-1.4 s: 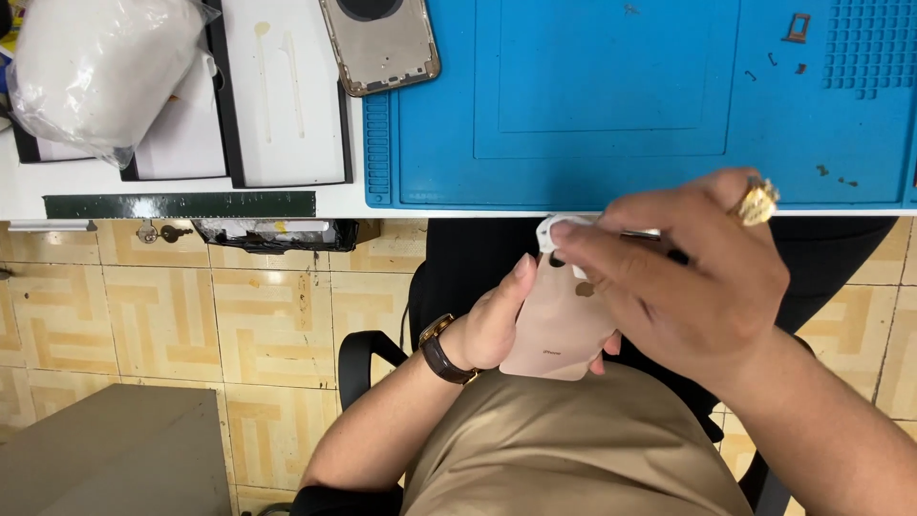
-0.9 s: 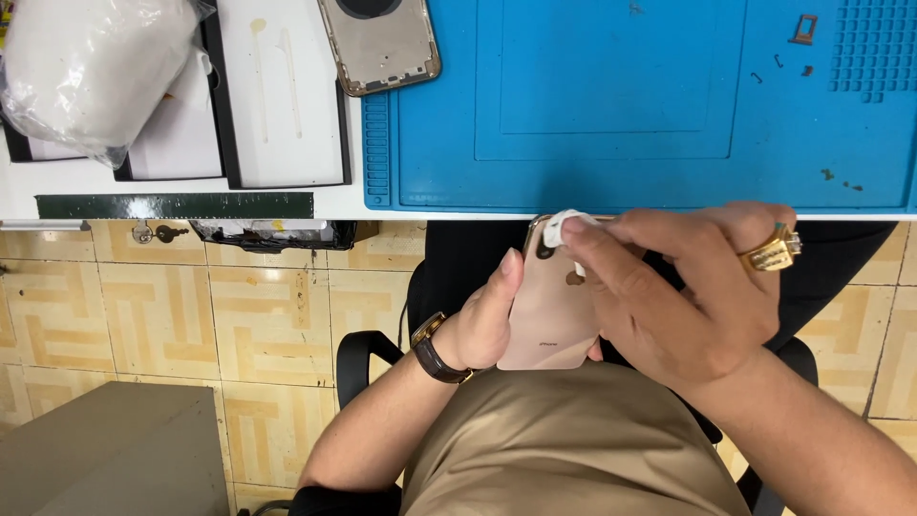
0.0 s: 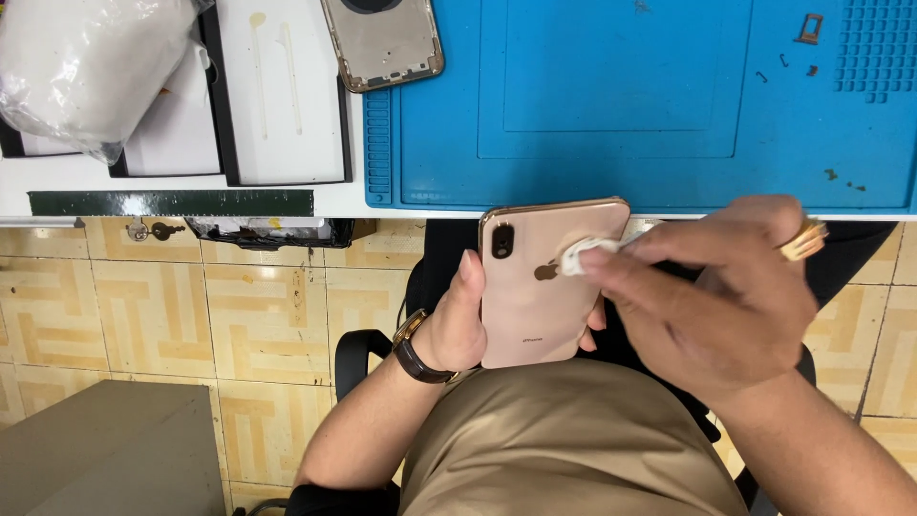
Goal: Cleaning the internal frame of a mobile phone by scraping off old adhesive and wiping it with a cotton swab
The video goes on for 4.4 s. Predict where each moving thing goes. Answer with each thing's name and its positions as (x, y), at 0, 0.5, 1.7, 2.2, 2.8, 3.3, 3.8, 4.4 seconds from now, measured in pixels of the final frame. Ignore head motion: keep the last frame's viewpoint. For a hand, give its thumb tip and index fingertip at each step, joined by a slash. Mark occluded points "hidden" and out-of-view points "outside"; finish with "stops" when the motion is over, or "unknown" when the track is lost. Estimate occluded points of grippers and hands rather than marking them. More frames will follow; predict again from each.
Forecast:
rose gold iPhone housing: (546, 288) (556, 300) (552, 272) (558, 271) (528, 237) (590, 283) (644, 239) (667, 257)
small white cotton wipe: (582, 255) (554, 228) (561, 288) (563, 283) (546, 355) (629, 270) (627, 263) (645, 294)
left hand: (466, 254)/(595, 249) (524, 256)/(605, 240) (469, 246)/(613, 238) (465, 239)/(567, 228) (443, 190)/(607, 189) (530, 225)/(638, 275) (597, 247)/(690, 219) (610, 302)/(699, 228)
right hand: (576, 249)/(600, 262) (575, 218)/(569, 228) (575, 286)/(568, 285) (588, 291)/(576, 282) (569, 353)/(554, 351) (634, 272)/(645, 266) (626, 255)/(636, 262) (639, 284)/(635, 311)

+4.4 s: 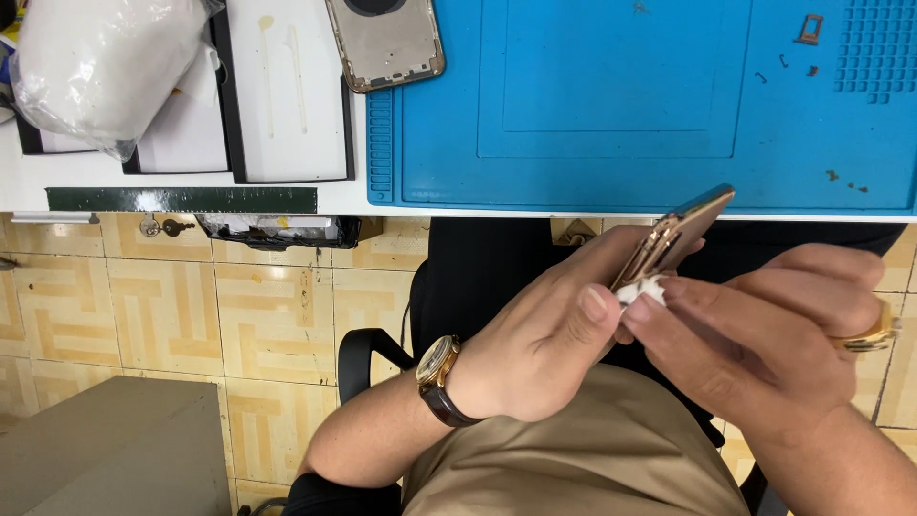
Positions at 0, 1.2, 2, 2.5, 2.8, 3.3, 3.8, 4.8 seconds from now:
rose gold iPhone housing: (659, 254) (536, 188) (631, 329) (605, 420) (577, 438) (599, 334) (598, 343) (594, 456)
small white cotton wipe: (642, 292) (528, 328) (621, 345) (617, 363) (646, 367) (703, 376) (600, 343) (702, 492)
left hand: (599, 294)/(695, 227) (441, 140)/(612, 126) (643, 410)/(637, 309) (639, 459)/(630, 328) (624, 471)/(621, 376) (651, 377)/(592, 240) (621, 393)/(626, 278) outside/(644, 377)
right hand: (636, 283)/(631, 309) (545, 334)/(537, 333) (629, 332)/(623, 336) (633, 366)/(617, 350) (600, 340)/(584, 333) (713, 362)/(694, 350) (627, 355)/(600, 348) (739, 506)/(715, 485)

